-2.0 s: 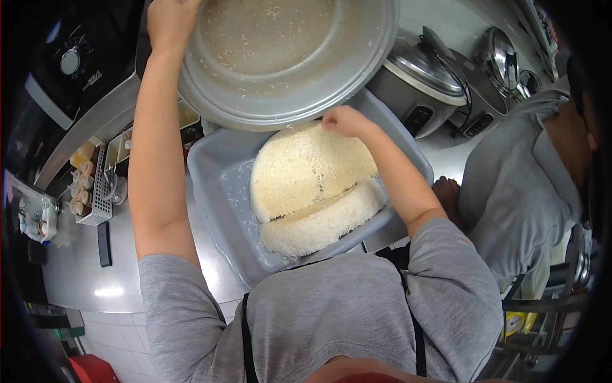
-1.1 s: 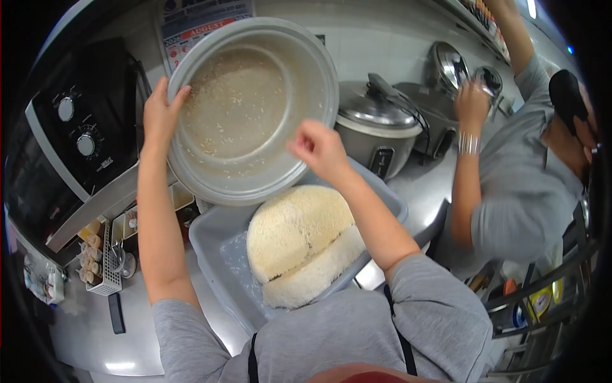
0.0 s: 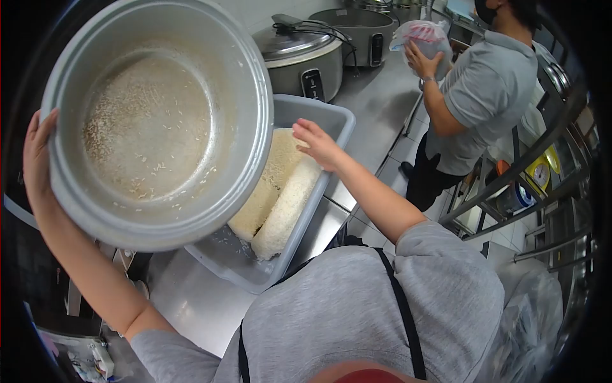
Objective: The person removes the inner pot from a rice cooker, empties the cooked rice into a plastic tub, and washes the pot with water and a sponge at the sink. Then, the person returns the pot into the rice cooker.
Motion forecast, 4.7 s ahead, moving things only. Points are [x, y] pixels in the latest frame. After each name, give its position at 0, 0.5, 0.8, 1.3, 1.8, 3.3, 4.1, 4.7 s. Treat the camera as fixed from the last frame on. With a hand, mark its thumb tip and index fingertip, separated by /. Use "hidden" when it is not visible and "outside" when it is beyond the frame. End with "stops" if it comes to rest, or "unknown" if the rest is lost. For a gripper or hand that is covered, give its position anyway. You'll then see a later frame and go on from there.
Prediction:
large metal inner pot: [158, 123] [239, 104] [376, 95] [454, 160] [451, 190] [471, 85] [472, 65] [473, 54]
right hand: [297, 125]/[299, 121] [359, 137]/[339, 141] [421, 157]/[401, 155] [440, 216]/[431, 230] [487, 187]/[499, 173] [487, 82]/[490, 85] [478, 59]/[481, 62] [476, 51]/[478, 52]

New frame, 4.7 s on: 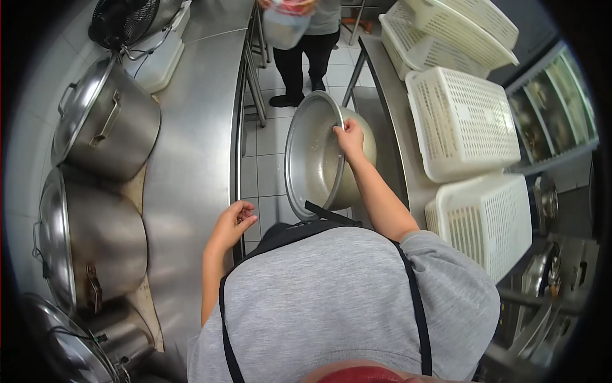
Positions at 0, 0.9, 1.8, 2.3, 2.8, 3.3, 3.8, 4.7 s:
large metal inner pot: [327, 156] [309, 60] outside outside outside outside outside outside
left hand: [254, 219]/[252, 210] [275, 54]/[274, 53] outside outside outside outside outside outside
right hand: [335, 129]/[342, 131] [311, 34]/[316, 34] outside outside outside outside outside outside

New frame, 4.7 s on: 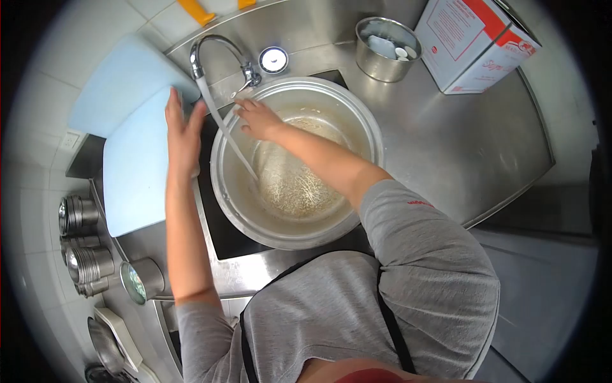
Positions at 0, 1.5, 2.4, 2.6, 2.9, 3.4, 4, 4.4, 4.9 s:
chrome gooseneck faucet: [228, 46] [246, 78] stops
small scouring pad: hidden hidden hidden hidden [392, 38] [316, 142] hidden hidden hidden
left hand: [204, 107]/[176, 91] [219, 242]/[207, 228] [240, 258]/[230, 243] [242, 257]/[232, 242] [243, 259]/[232, 245] [246, 218]/[223, 208] stops
right hand: [246, 122]/[237, 106] [393, 38]/[392, 33] [394, 49]/[394, 43] [397, 55]/[398, 51] [386, 29]/[389, 26] [313, 155]/[306, 140] [293, 128]/[293, 123] [285, 207]/[283, 202] [339, 176]/[338, 170]

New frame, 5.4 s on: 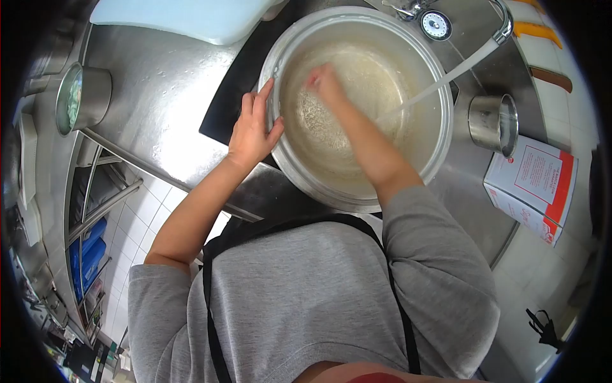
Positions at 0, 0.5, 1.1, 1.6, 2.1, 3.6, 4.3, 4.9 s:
right hand: [310, 80]/[313, 81] [318, 101]/[320, 104] [346, 128]/[351, 125] [375, 134]/[379, 131] [343, 122]/[348, 119] [311, 68]/[314, 65] [305, 79]/[307, 77] [355, 37]/[352, 38]

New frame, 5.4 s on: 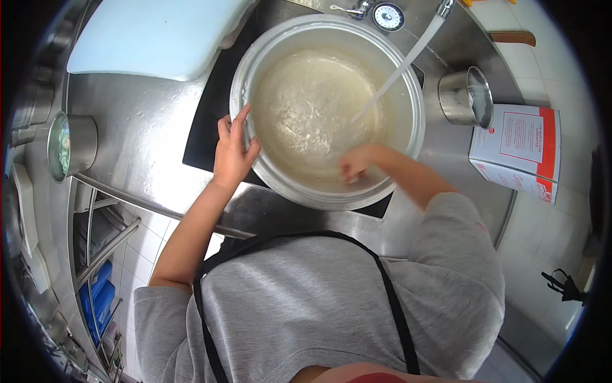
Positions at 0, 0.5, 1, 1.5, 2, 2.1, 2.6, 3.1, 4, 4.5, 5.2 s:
large metal inner pot: [327, 112] [323, 111] [322, 112] [321, 112] [321, 111] [322, 112] [324, 111] [338, 115] [336, 116] [335, 116] [371, 127]
chrome gooseneck faucet: [446, 8] [446, 8] [446, 8] [446, 8] [446, 8] [446, 8] [446, 8] [446, 8] outside outside outside
left hand: [254, 139]/[247, 104] [254, 140]/[242, 105] [254, 140]/[243, 104] [253, 140]/[243, 104] [253, 139]/[244, 104] [254, 139]/[245, 103] [255, 138]/[245, 103] [256, 138]/[247, 104] [255, 138]/[224, 109] [254, 145]/[237, 129] [281, 154]/[273, 158]
right hand: [348, 178]/[347, 174] [359, 85]/[359, 82] [280, 87]/[281, 85] [311, 158]/[309, 153] [356, 123]/[361, 116] [335, 158]/[337, 148] [340, 114]/[347, 109] [366, 134]/[372, 125] [394, 24]/[385, 23] [414, 124]/[424, 120] [480, 72]/[473, 76]

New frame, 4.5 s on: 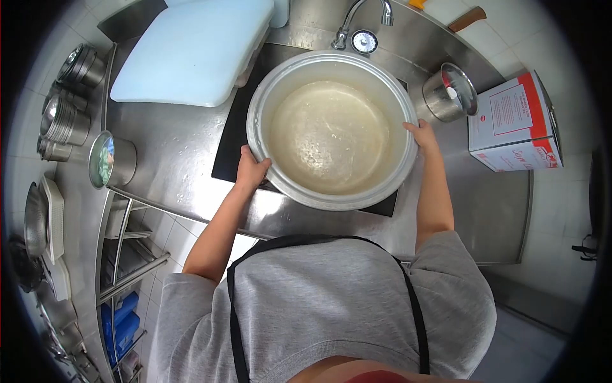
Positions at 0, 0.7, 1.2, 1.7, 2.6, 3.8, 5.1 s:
large metal inner pot: [332, 130] [356, 125] [387, 118] [376, 110] [369, 132] [345, 131] [335, 130]
chrome gooseneck faucet: [356, 10] [356, 10] [356, 10] [356, 10] [356, 10] [356, 10] [373, 17]
gray-blue sponge: hidden hidden hidden hidden hidden [449, 83] [466, 87]
left hand: [268, 159]/[254, 148] [292, 167]/[286, 173] [334, 183]/[327, 194] [321, 180]/[318, 187] [292, 170]/[281, 179] [270, 165]/[250, 157] [374, 20]/[359, 14]
right hand: [403, 127]/[414, 123] [416, 51]/[414, 58] [386, 14]/[388, 24] outside/[360, 8] [457, 83]/[449, 86] [452, 93]/[449, 90] [466, 81]/[472, 86]

